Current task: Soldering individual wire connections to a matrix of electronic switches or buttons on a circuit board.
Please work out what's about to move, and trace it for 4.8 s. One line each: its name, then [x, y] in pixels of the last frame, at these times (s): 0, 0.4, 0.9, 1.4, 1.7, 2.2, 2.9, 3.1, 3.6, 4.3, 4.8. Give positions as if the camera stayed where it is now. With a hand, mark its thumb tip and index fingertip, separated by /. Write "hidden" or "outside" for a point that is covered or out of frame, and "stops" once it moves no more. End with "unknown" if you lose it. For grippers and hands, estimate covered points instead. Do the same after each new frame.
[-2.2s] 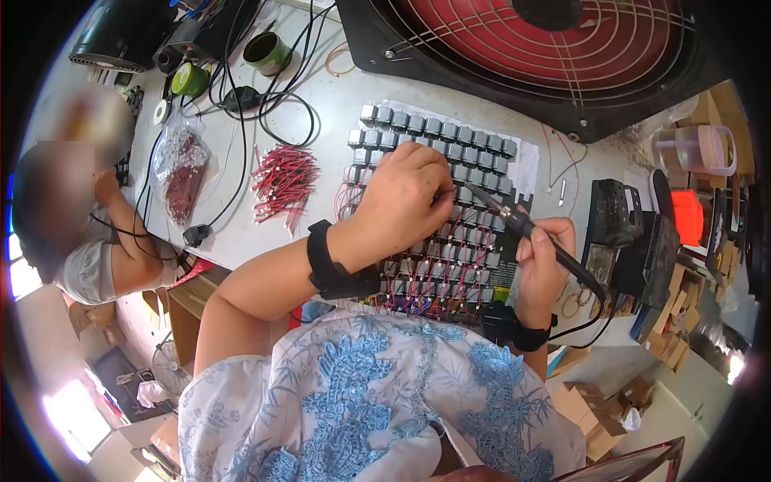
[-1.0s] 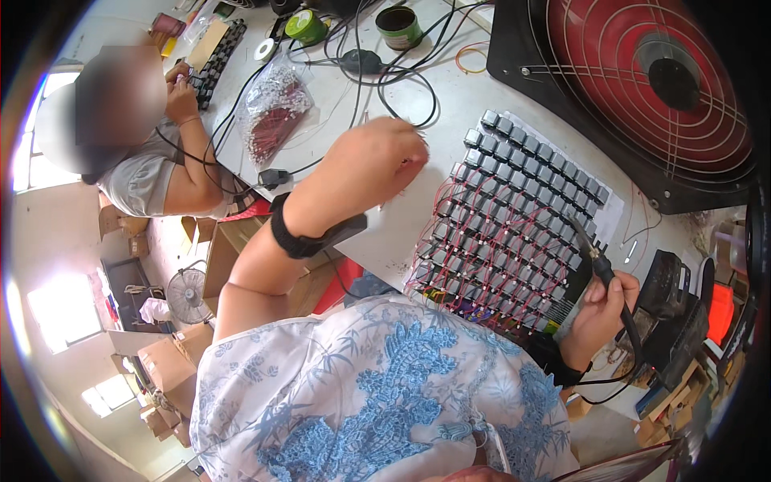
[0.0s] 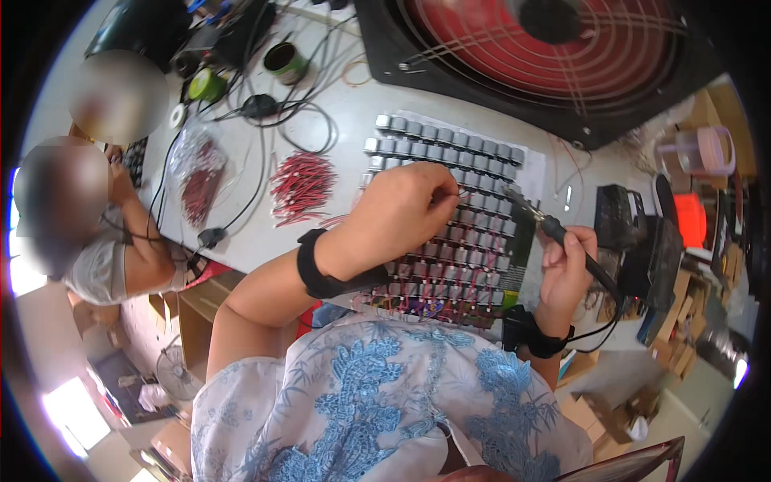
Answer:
black soldering iron: [561, 234] [549, 239] [542, 239] [550, 239] [554, 239] [553, 242] [553, 242] [556, 242] [555, 239] [567, 236] [569, 243]
short red wire lead: [453, 195] [471, 195] [470, 196] [473, 197] [474, 197] [484, 201] [485, 203] [487, 203] hidden hidden hidden
short red wire lead: hidden hidden hidden hidden hidden hidden hidden hidden hidden [349, 214] [365, 177]
left hand: [453, 203]/[447, 197] [464, 199]/[460, 193] [462, 200]/[462, 194] [463, 199]/[463, 193] [464, 199]/[463, 193] [475, 202]/[474, 198] [476, 201]/[473, 199] [477, 202]/[475, 197] [482, 206]/[475, 194] [336, 218]/[338, 211] [355, 190]/[355, 188]
right hand: [570, 233]/[566, 234] [557, 239]/[557, 238] [548, 237]/[552, 235] [558, 239]/[556, 237] [561, 240]/[560, 238] [560, 242]/[561, 240] [560, 242]/[560, 242] [563, 242]/[561, 241] [565, 242]/[561, 238] [577, 239]/[572, 234] [580, 244]/[574, 239]

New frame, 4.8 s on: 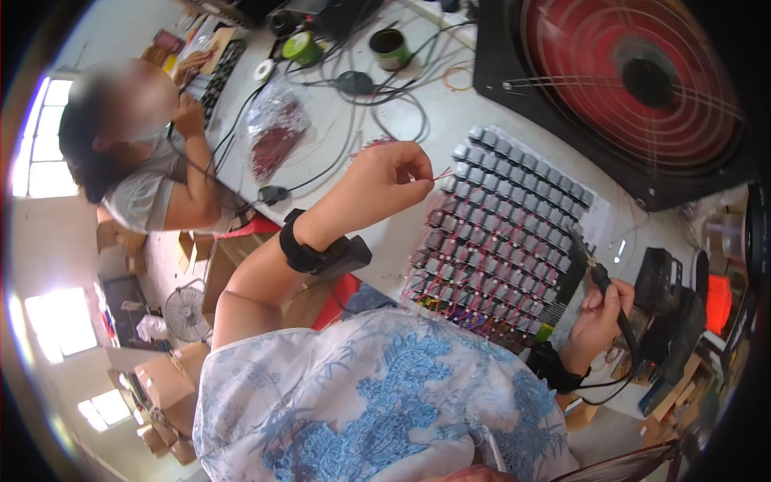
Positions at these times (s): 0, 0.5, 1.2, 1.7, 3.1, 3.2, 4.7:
short red wire lead: [438, 176] [455, 152] [399, 164] [391, 173] [550, 227] stops
left hand: [426, 186]/[426, 183] [442, 158]/[443, 154] [394, 168]/[392, 165] [393, 182]/[391, 176] [545, 231]/[538, 225] stops

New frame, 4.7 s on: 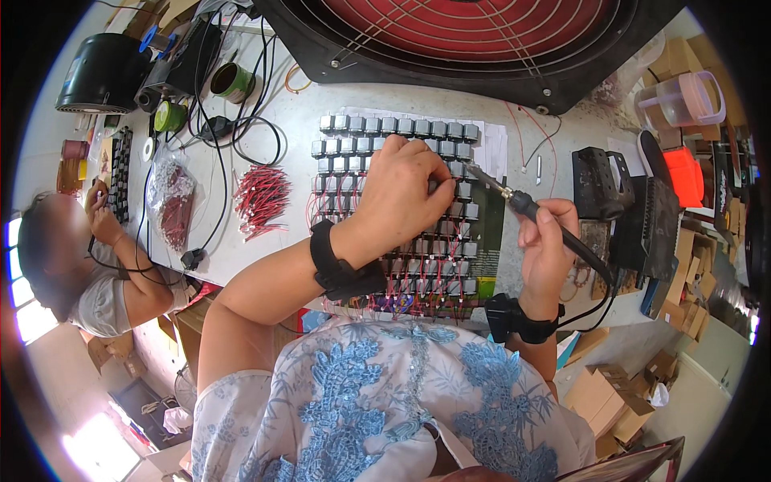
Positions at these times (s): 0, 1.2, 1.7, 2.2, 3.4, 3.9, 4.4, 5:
black soldering iron: [532, 211] [527, 214] [528, 214] [533, 214] [536, 213] [537, 214] [540, 225] [532, 225]
short red wire lead: hidden hidden hidden hidden [355, 176] [395, 168] [454, 182] [456, 180]
left hand: [447, 184]/[439, 180] [437, 183]/[430, 179] [436, 183]/[432, 180] [391, 158]/[393, 148] [344, 180]/[350, 173] [381, 179]/[386, 169] [446, 190]/[440, 185] [448, 186]/[441, 183]
right hand: [542, 211]/[540, 206] [536, 210]/[535, 210] [538, 212]/[537, 210] [544, 212]/[541, 209] [550, 213]/[546, 209] [551, 214]/[547, 210] [548, 224]/[548, 221] [539, 225]/[540, 221]

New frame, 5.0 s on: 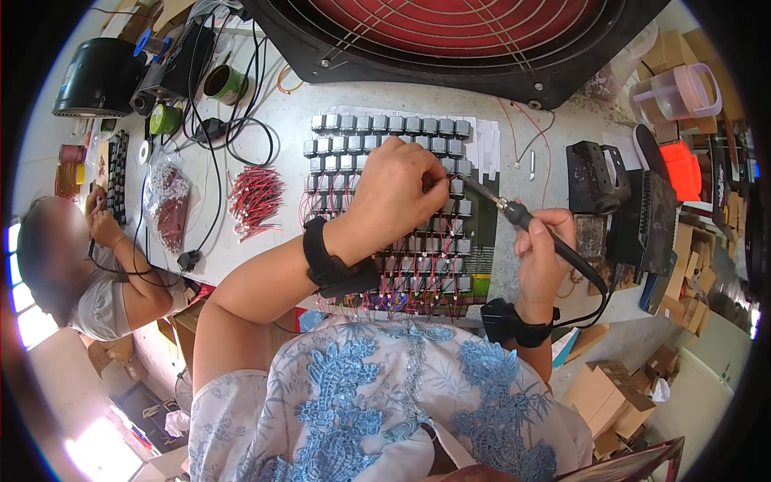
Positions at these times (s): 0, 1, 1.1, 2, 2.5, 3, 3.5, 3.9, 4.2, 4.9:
black soldering iron: [525, 221] [541, 223] [541, 223] [536, 224] [539, 223] [649, 293] [619, 226] [579, 250] stops
left hand: [440, 184]/[433, 181] [440, 182]/[434, 177] [440, 178]/[437, 173] [452, 185]/[449, 180] [452, 185]/[446, 180] [452, 187]/[446, 158] [391, 277]/[400, 271] [299, 294]/[307, 260] [331, 303]/[334, 245] [315, 285]/[316, 255]
right hand: [533, 221]/[534, 217] [551, 221]/[549, 216] [551, 222]/[549, 217] [542, 222]/[542, 220] [546, 221]/[546, 216] [638, 311]/[638, 308] [621, 241]/[620, 215] [530, 283]/[559, 243] [458, 290]/[459, 227] [456, 297]/[436, 238]

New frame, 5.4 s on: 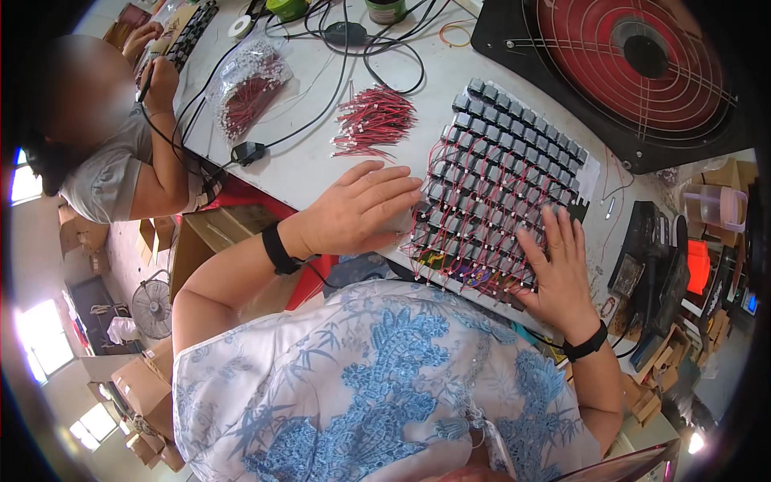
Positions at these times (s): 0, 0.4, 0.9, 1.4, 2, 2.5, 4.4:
bunch of gray switches with red wires: [478, 227] [481, 226] [485, 230] [477, 227] [486, 227] [520, 227] [191, 295]
left hand: [390, 236]/[418, 190] [408, 251]/[458, 208] [439, 264]/[488, 216] [442, 262]/[485, 224] [458, 248]/[484, 227] [502, 202]/[532, 196] [172, 340]/[153, 318]
right hand: [516, 286]/[520, 231] [512, 282]/[505, 226] [502, 281]/[487, 232] [493, 272]/[479, 241] [498, 251]/[486, 233] [580, 195]/[549, 174] [152, 317]/[141, 267]

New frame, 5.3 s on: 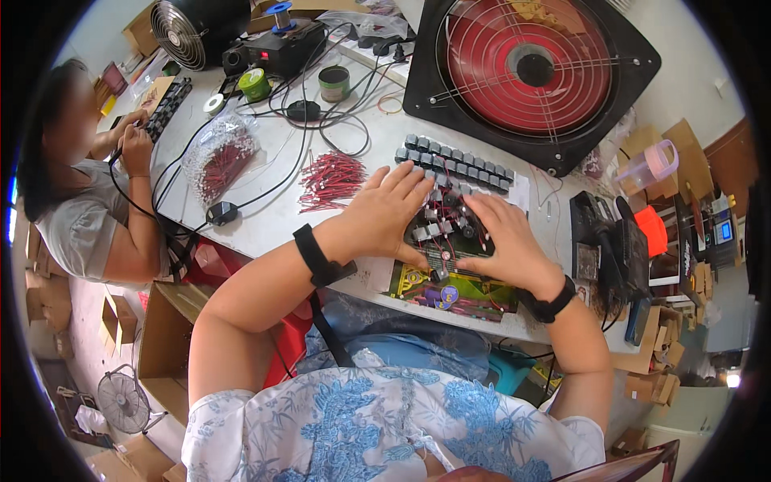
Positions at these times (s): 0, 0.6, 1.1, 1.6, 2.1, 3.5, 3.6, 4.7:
bunch of gray switches with red wires: [443, 217] [446, 247] [465, 213] [506, 199] [562, 227] [171, 351] [180, 348] hidden
two rows of gray switches: [457, 163] [457, 163] [457, 163] [457, 163] [457, 163] [457, 163] [457, 163] [459, 184]
left hand: [420, 267]/[430, 179] [419, 289]/[450, 204] [454, 232]/[449, 200] [501, 219]/[498, 189] [553, 269]/[556, 226] [186, 360]/[146, 354] [190, 355]/[152, 346] [422, 190]/[441, 168]
right hand: [464, 268]/[471, 197] [462, 292]/[457, 212] [462, 224]/[459, 193] [509, 191]/[499, 173] [557, 227]/[542, 200] [178, 366]/[157, 322] [196, 359]/[176, 322] [499, 214]/[496, 182]

